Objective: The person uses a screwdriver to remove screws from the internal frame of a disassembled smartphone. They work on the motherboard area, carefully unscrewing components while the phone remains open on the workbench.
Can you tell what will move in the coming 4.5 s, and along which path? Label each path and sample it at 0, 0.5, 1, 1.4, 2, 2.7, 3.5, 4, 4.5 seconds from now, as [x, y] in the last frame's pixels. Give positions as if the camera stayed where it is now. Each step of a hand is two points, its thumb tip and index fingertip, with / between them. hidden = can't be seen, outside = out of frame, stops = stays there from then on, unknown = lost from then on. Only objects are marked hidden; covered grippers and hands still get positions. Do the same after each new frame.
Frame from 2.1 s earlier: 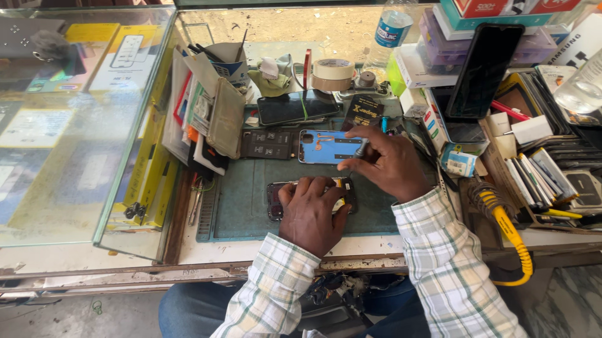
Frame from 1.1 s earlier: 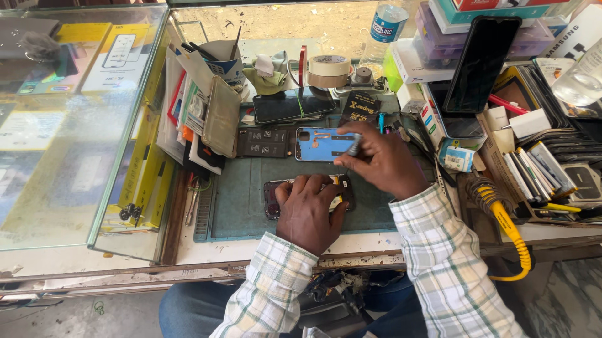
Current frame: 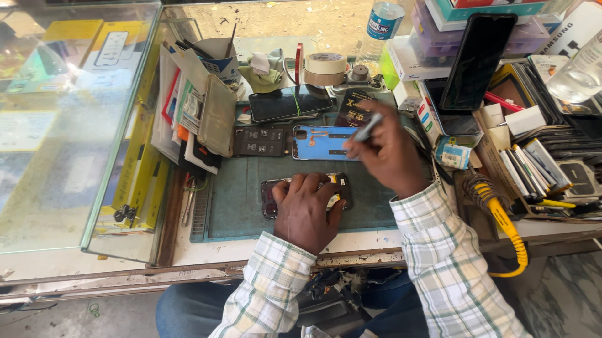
silver precision screwdriver: [364, 132] [377, 122] [350, 156] [352, 151] [355, 144] [350, 151] [346, 152] [346, 154] [359, 156]
left hand: [340, 203]/[337, 190] [339, 205]/[338, 190] [332, 204]/[337, 189] [344, 203]/[343, 198] [338, 196]/[338, 194] [324, 182]/[322, 181] [319, 181]/[320, 178] [322, 182]/[320, 178] [334, 196]/[328, 165]
right hand: [350, 145]/[362, 105] [360, 128]/[384, 93] [340, 167]/[340, 131] [339, 162]/[342, 127] [341, 152]/[348, 115] [340, 164]/[350, 127] [339, 163]/[345, 126] [337, 170]/[344, 129] [347, 172]/[348, 133]

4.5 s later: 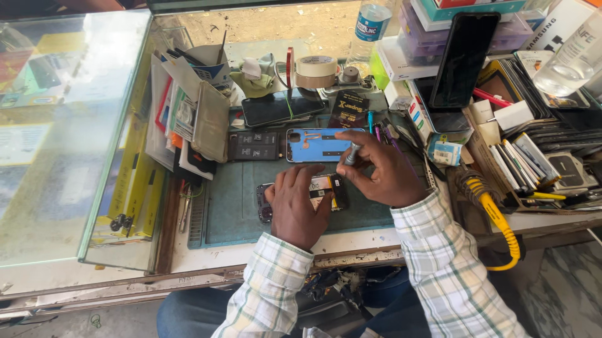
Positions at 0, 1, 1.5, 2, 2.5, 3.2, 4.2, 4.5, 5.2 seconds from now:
left hand: [328, 197]/[321, 167] [328, 198]/[321, 169] [330, 200]/[327, 187] [338, 206]/[337, 196] [339, 206]/[337, 200] [338, 205]/[337, 199] [322, 189]/[322, 188] stops
right hand: [340, 172]/[339, 134] [340, 170]/[342, 149] [337, 167]/[333, 143] [335, 175]/[327, 144] [337, 176]/[332, 141] [335, 179]/[337, 137] [343, 168]/[348, 131] [339, 175]/[340, 138] [337, 174]/[336, 137]

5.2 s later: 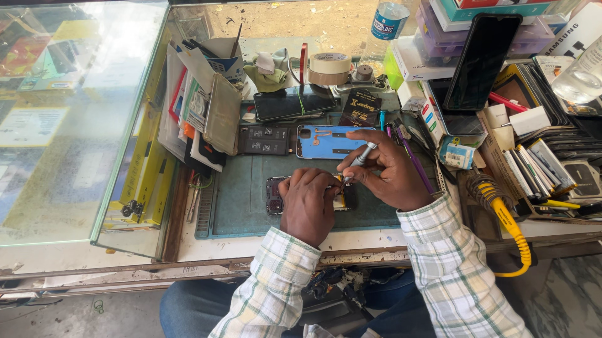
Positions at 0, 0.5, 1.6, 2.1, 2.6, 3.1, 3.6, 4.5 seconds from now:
left hand: [333, 189]/[335, 184] [339, 194]/[335, 185] [335, 195]/[337, 188] [335, 196]/[338, 188] [335, 195]/[339, 187] [339, 198]/[340, 181] stops
right hand: [348, 172]/[349, 135] [350, 168]/[356, 127] [350, 169]/[355, 128] [350, 170]/[355, 129] [348, 174]/[353, 131] [350, 172]/[357, 131] [343, 181]/[342, 148] [351, 180]/[353, 151]

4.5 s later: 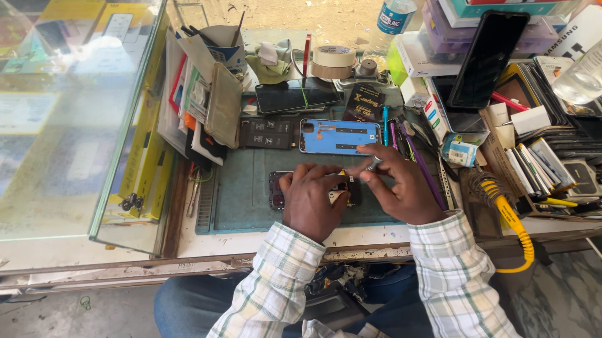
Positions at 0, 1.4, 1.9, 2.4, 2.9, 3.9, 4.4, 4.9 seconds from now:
silver precision screwdriver: [371, 167] [369, 168] [370, 167] [400, 143] [381, 142] [371, 169] [374, 167] [377, 166]
left hand: [345, 197]/[345, 179] [345, 197]/[344, 179] [344, 197]/[345, 179] [343, 198]/[345, 180] [344, 198]/[344, 180] [335, 191]/[344, 176] [344, 199]/[347, 188] [348, 199]/[349, 191]
right hand: [359, 175]/[361, 146] [357, 178]/[362, 144] [354, 181]/[364, 139] [383, 147]/[408, 115] [379, 148]/[390, 121] [365, 172]/[368, 142] [367, 171]/[370, 141] [373, 166]/[378, 137]

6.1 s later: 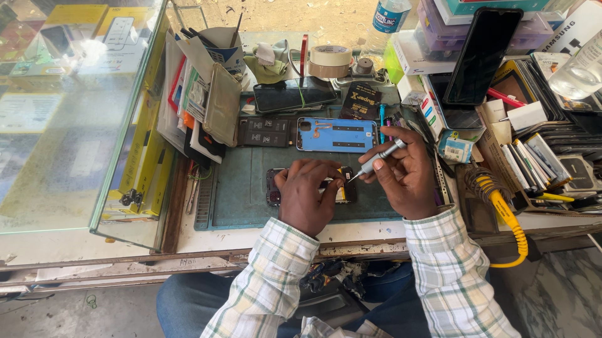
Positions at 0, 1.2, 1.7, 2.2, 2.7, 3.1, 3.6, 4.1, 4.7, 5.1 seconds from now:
silver precision screwdriver: [376, 160] [378, 157] [376, 157] [373, 159] [372, 160] [370, 162] [368, 172] [369, 177] [360, 179] [363, 177]
left hand: [336, 182]/[339, 180] [338, 178]/[332, 178] [338, 183]/[339, 179] [338, 184]/[339, 181] [337, 185]/[339, 182] [337, 186]/[339, 182] [330, 185]/[340, 176] [329, 186]/[340, 176] [330, 188]/[339, 179] [335, 196]/[340, 187]
right hand: [376, 161]/[384, 130] [379, 159]/[388, 126] [377, 160]/[386, 127] [373, 163]/[381, 129] [362, 170]/[378, 132] [364, 170]/[375, 129] [359, 182]/[359, 150] [356, 187]/[358, 158] [356, 188]/[351, 160] [358, 183]/[353, 155]

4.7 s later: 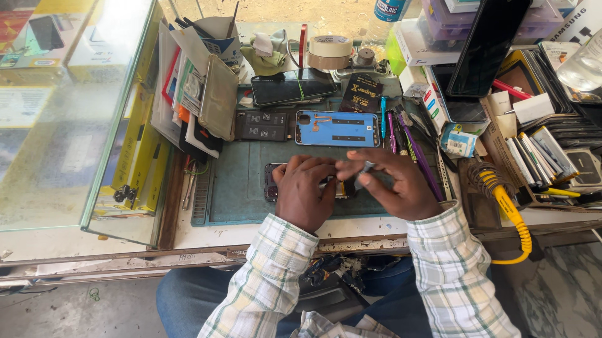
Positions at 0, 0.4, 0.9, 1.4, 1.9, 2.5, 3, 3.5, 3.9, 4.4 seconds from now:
silver precision screwdriver: [362, 175] [365, 172] [363, 171] [368, 172] [368, 172] [380, 160] [383, 158] [384, 155] [377, 156] [378, 156]
left hand: [331, 183]/[340, 174] [337, 191]/[342, 183] [344, 190]/[343, 183] [344, 190]/[344, 180] [345, 190]/[346, 180] [340, 174]/[339, 169] [347, 178]/[339, 174] [344, 179]/[344, 176] [341, 177]/[342, 177] [338, 176]/[339, 175]
right hand: [358, 183]/[353, 155] [360, 178]/[355, 149] [352, 185]/[354, 152] [353, 185]/[354, 151] [349, 191]/[357, 153] [368, 158]/[375, 134] [373, 156]/[383, 131] [376, 161]/[397, 122] [372, 162]/[387, 124] [374, 162]/[387, 123]

